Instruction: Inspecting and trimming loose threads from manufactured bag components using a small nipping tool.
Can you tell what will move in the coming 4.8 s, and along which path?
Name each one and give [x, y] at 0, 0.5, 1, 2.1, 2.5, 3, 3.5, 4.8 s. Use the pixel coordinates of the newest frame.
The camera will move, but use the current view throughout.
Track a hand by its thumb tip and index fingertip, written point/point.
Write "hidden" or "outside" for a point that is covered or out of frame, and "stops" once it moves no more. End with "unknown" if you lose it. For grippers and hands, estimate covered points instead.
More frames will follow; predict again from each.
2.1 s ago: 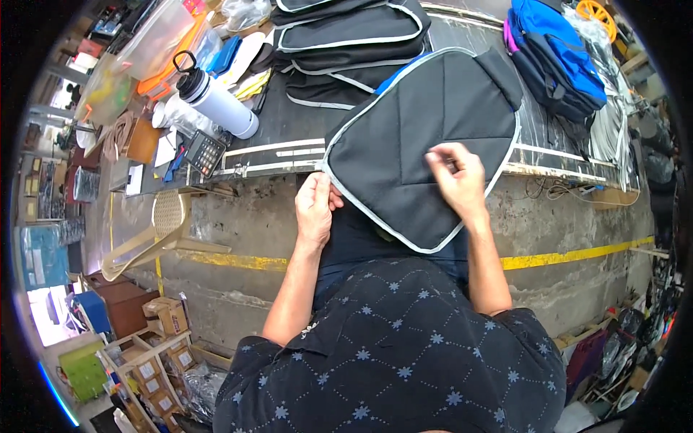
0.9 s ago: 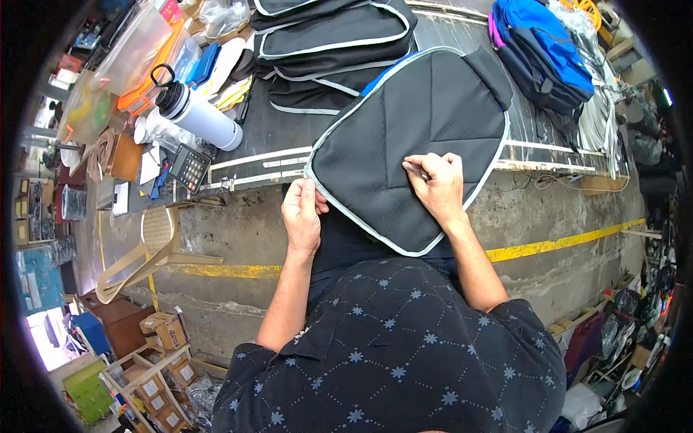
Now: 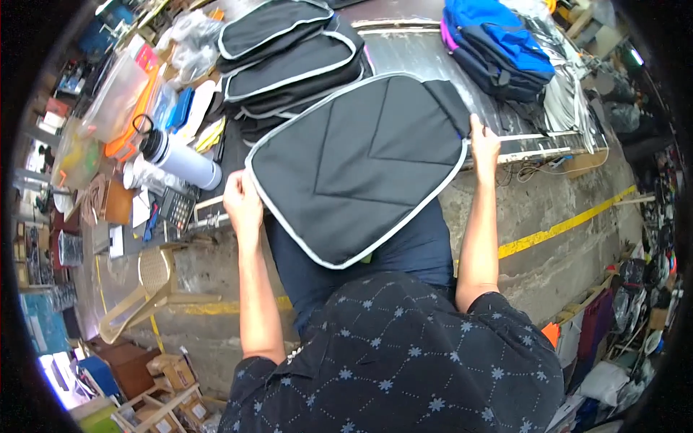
black and blue inside-out backpack with grey trim: [357, 165] [359, 174] [360, 174] [352, 181] [353, 180] [353, 179] [357, 176] [358, 174]
small dark thread nippers: [483, 124] [502, 134] [466, 114] [463, 126] [460, 131] [458, 147] [451, 143] [457, 134]
left hand: [244, 169]/[252, 173] [247, 192]/[253, 197] [253, 181]/[244, 173] [415, 135]/[414, 125] [425, 134]/[422, 132] [422, 134]/[420, 136] [430, 132]/[428, 134] [438, 143]/[433, 131]
right hand: [471, 114]/[473, 126] [481, 127]/[476, 134] [449, 109]/[448, 111] [443, 127]/[436, 129] [440, 129]/[431, 133] [450, 146]/[455, 132] [445, 142]/[448, 128] [448, 138]/[441, 136]

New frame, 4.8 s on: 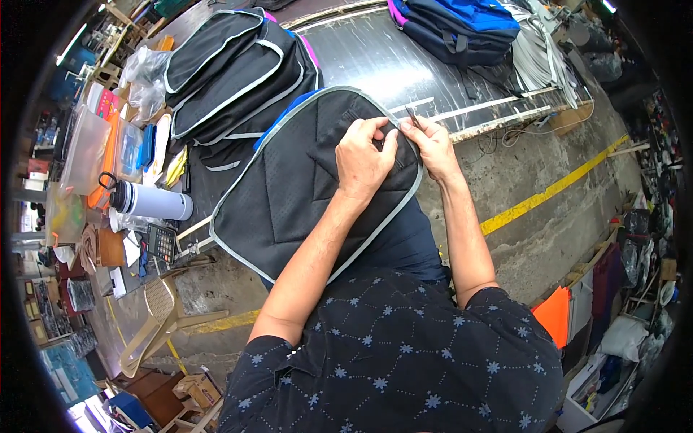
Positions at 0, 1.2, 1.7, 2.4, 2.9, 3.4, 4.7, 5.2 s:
small dark thread nippers: [414, 118] [421, 117] [409, 107] [411, 110] [411, 112] [411, 112] [398, 129] [436, 129]
left hand: [392, 133]/[385, 120] [283, 137]/[287, 146] [381, 118]/[376, 114] [375, 129]/[372, 128] [381, 119]/[377, 118] [381, 124]/[379, 122] [378, 123]/[373, 123] [350, 138]/[347, 132]
right hand: [404, 124]/[397, 123] [405, 118]/[406, 111] [392, 110]/[387, 108] [394, 112]/[389, 113] [393, 114]/[388, 113] [395, 115]/[390, 115] [392, 128]/[393, 119] [424, 125]/[428, 116]

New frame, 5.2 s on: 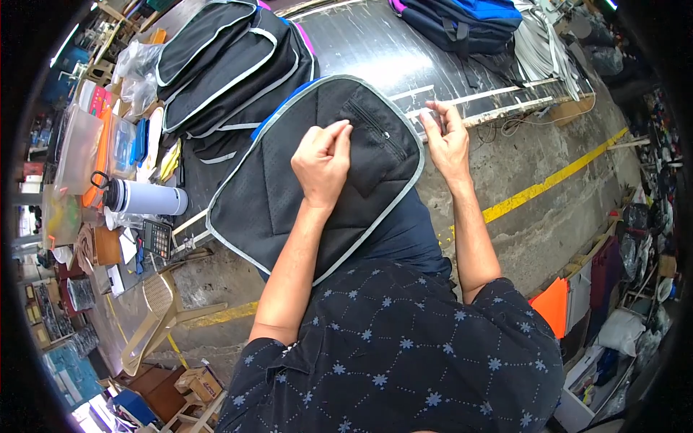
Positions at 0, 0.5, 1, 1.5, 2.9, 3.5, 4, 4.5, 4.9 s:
black and blue inside-out backpack with grey trim: [314, 175] [314, 175] [314, 175] [311, 185] [315, 177] outside [202, 88] [201, 84] [207, 90]
small dark thread nippers: [435, 117] [453, 118] [441, 91] [434, 91] stops
left hand: [346, 127]/[343, 121] [278, 140]/[277, 142] [203, 256]/[208, 255] [210, 230]/[201, 222] [222, 221]/[221, 215] [234, 186]/[221, 159] [241, 193]/[238, 187] [250, 126]/[246, 121] [216, 113]/[221, 112]
right hand: [423, 113]/[427, 104] [442, 116]/[447, 106] [433, 91]/[438, 78] [378, 188]/[377, 157] [402, 112]/[399, 107] outside [324, 170]/[320, 160] [319, 146]/[317, 144] [308, 132]/[306, 133]

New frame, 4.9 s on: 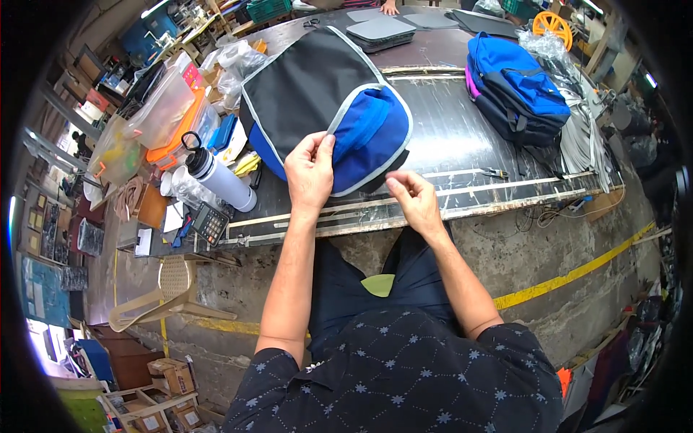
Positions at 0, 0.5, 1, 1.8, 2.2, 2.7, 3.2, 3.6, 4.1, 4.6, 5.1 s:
black and blue inside-out backpack with grey trim: [325, 114] [324, 132] [299, 152] [416, 130] [423, 129] [411, 128] [399, 144] [429, 141] [437, 207] [366, 221] [367, 217]
left hand: [331, 136]/[332, 137] [334, 196]/[336, 208] [317, 191]/[311, 210] [419, 187]/[414, 168] [417, 202]/[413, 193] [396, 200]/[399, 193] [350, 194]/[347, 196] [371, 244]/[346, 169] [342, 239]/[359, 224] [322, 174]/[317, 224] [258, 178]/[274, 222]
right hand: [392, 180]/[388, 181] [399, 143]/[391, 140] [392, 187]/[390, 171] [462, 188]/[456, 179] [437, 207]/[449, 189] [441, 200]/[448, 186] [480, 195]/[480, 176] [488, 183]/[480, 177] [561, 127]/[517, 107] [468, 173]/[452, 179] [480, 141]/[456, 148]

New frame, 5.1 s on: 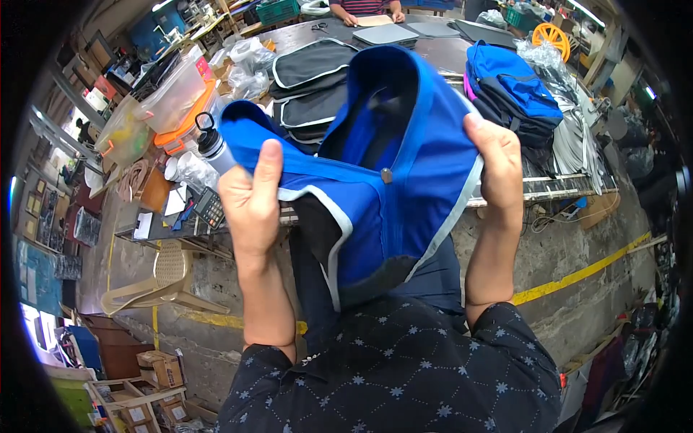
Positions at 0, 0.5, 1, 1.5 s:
black and blue inside-out backpack with grey trim: [368, 184] [379, 170] [352, 187] [363, 168]
left hand: [275, 139]/[284, 180] [196, 170]/[210, 189] [220, 112]/[246, 111] [222, 109]/[245, 106]
right hand: [467, 120]/[447, 127] [525, 102]/[511, 94] [436, 140]/[433, 126] [450, 418]/[415, 427]

